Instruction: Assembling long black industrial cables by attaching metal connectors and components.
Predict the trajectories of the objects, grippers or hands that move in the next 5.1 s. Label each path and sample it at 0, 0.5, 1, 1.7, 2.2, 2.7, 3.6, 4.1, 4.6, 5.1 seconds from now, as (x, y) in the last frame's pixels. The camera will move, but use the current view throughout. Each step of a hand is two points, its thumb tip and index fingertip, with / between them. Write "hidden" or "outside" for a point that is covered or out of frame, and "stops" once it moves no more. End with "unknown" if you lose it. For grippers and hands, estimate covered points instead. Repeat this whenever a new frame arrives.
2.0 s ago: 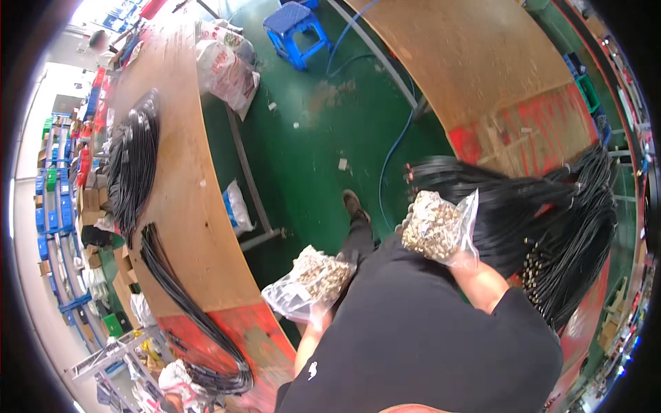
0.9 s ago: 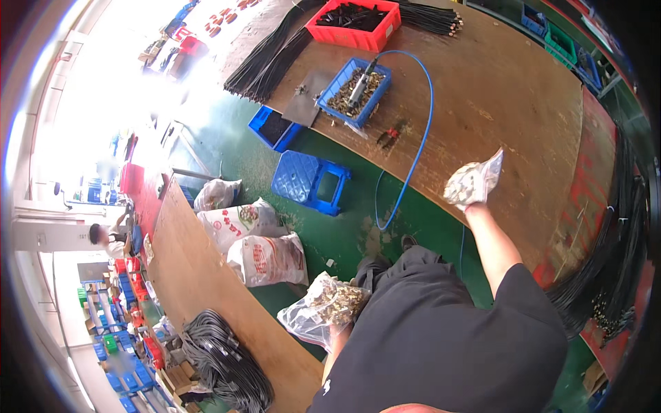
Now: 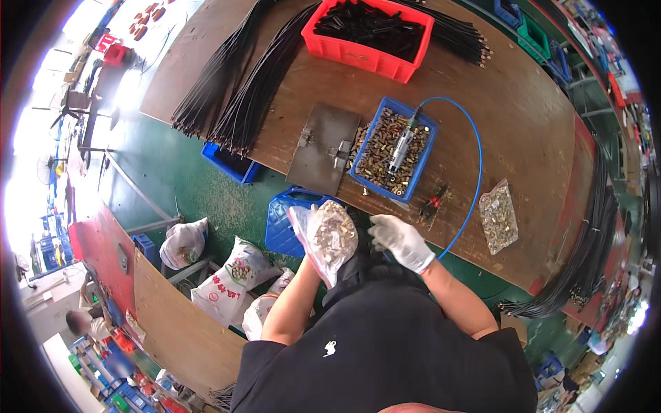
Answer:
clear zip bag of metal connectors: (327, 237) (340, 244) (318, 199) (316, 152) (317, 150) (317, 147) (317, 150) (317, 149) (315, 146) (318, 153)
left hand: (318, 208)/(336, 211) (332, 218)/(347, 219) (309, 175)/(315, 174) (326, 155)/(325, 156) (322, 162)/(326, 161) (322, 162)/(327, 161) (323, 161)/(329, 160) (320, 158)/(327, 159) (321, 153)/(328, 156) (329, 152)/(332, 151)
right hand: (386, 230)/(380, 221) (344, 257)/(361, 246) (322, 204)/(323, 201) (326, 169)/(329, 167) (325, 169)/(329, 158) (323, 172)/(329, 155) (329, 169)/(324, 156) (328, 165)/(323, 157) (329, 159)/(325, 151) (334, 159)/(334, 156)

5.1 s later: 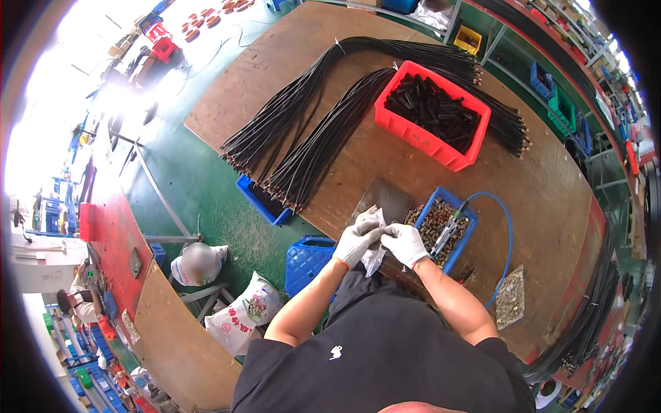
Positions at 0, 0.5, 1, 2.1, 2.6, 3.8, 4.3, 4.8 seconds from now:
clear zip bag of metal connectors: (371, 229) (371, 229) (371, 228) (373, 225) (365, 229) (425, 256) (435, 244) (445, 247)
left hand: (382, 231)/(384, 229) (382, 233)/(385, 233) (381, 237)/(380, 239) (354, 219)/(354, 222) (341, 213)/(345, 219) (415, 259)/(425, 264) (441, 246)/(449, 256) (450, 259)/(453, 268)
right hand: (385, 238)/(385, 234) (385, 239)/(381, 237) (387, 239)/(385, 240) (358, 263)/(367, 234) (361, 259)/(367, 257) (452, 210)/(452, 212) (444, 198)/(438, 200) (444, 203)/(441, 209)

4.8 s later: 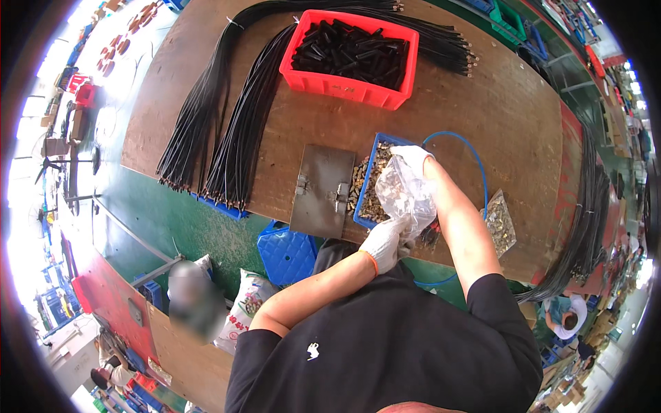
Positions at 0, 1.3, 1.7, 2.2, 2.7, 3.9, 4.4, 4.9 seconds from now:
clear zip bag of metal connectors: (405, 198) (459, 235) (469, 277) (459, 248) (455, 213) (505, 315) (475, 311) (472, 300)
clear zip bag of metal connectors: (500, 223) (500, 223) (487, 217) (475, 209) (458, 191) (506, 255) (459, 229) (442, 215)
left hand: (409, 214)/(416, 223) (414, 251)/(411, 256) (415, 253)/(412, 254) (436, 264)/(431, 267) (399, 253)/(393, 256) (436, 247)/(433, 247) (475, 244)/(469, 245) (461, 232)/(459, 236)
right hand: (393, 148)/(392, 156) (511, 222)/(513, 214) (504, 248)/(503, 250) (490, 216)/(486, 217) (453, 185)/(455, 182) (530, 273)/(526, 278) (483, 262)/(482, 261) (461, 254)/(473, 235)

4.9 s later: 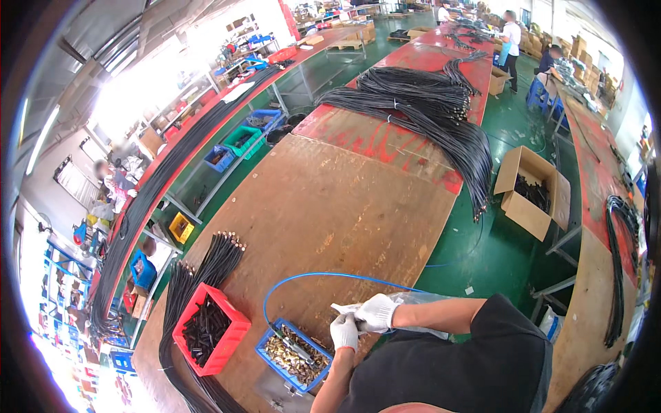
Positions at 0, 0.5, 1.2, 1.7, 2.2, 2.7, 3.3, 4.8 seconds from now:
clear zip bag of metal connectors: (423, 314) (416, 332) (414, 332) (411, 332) (411, 332) (409, 332) (407, 327) hidden
left hand: (354, 312)/(360, 313) (353, 320)/(358, 317) (353, 318)/(357, 314) (352, 319)/(355, 315) (352, 319)/(356, 315) (354, 318)/(358, 315) (356, 320)/(364, 322) (340, 327)/(348, 322)
right hand: (362, 326)/(348, 310) (364, 327)/(348, 314) (362, 324)/(353, 317) (360, 322)/(354, 319) (360, 322)/(353, 317) (360, 322)/(357, 318) (363, 326)/(349, 319) (370, 333)/(376, 325)

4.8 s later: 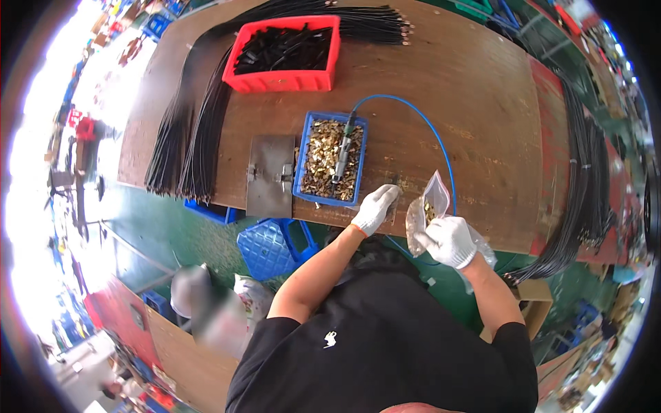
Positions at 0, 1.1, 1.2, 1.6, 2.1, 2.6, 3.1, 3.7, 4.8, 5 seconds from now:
clear zip bag of metal connectors: hidden (398, 183) (402, 180) (405, 165) (399, 156) (399, 160) (405, 172) (405, 178) (417, 174) (412, 168)
clear zip bag of metal connectors: (427, 214) (353, 190) (355, 187) (355, 172) (352, 164) (348, 165) (344, 168) (347, 170) (339, 166) (316, 174)
left hand: (397, 192)/(404, 196) (341, 187)/(360, 187) (343, 184)/(362, 185) (351, 175)/(366, 173) (351, 162)/(364, 162) (350, 165)/(363, 172) (359, 176)/(368, 182) (347, 204)/(337, 203) (359, 172)/(354, 178) (354, 172)/(351, 175)
right hand: (422, 238)/(434, 240) (334, 135)/(334, 141) (337, 133)/(337, 139) (338, 126)/(337, 133) (335, 115)/(335, 126) (331, 123)/(334, 131) (335, 130)/(338, 137) (333, 129)/(335, 137) (331, 131)/(336, 142) unknown

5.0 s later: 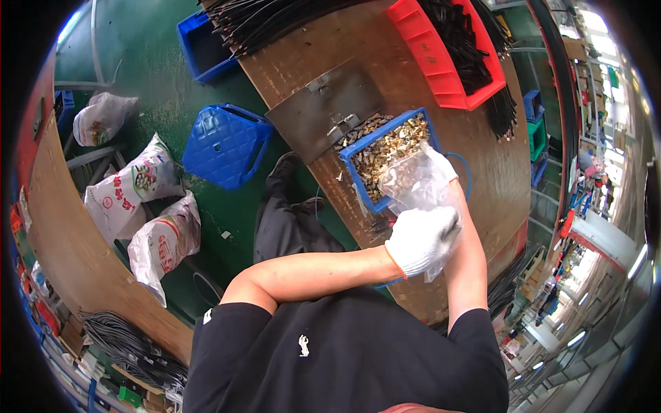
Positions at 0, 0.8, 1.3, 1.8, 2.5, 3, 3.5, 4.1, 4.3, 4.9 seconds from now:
clear zip bag of metal connectors: (443, 232) (450, 206) (456, 234) (413, 271) (297, 238) (219, 235) (178, 183) (120, 112) (148, 82) (185, 44)
clear zip bag of metal connectors: (415, 183) (418, 187) (426, 201) (431, 252) (310, 235) (219, 235) (178, 183) (120, 112) (148, 82) (185, 44)
left hand: (454, 229)/(449, 227) (458, 240)/(455, 233) (457, 273)/(447, 268) (381, 268)/(382, 226) (280, 232)/(287, 231) (208, 253)/(192, 227) (174, 180)/(169, 160) (113, 108)/(105, 116) (135, 77)/(141, 78) (187, 37)/(176, 49)

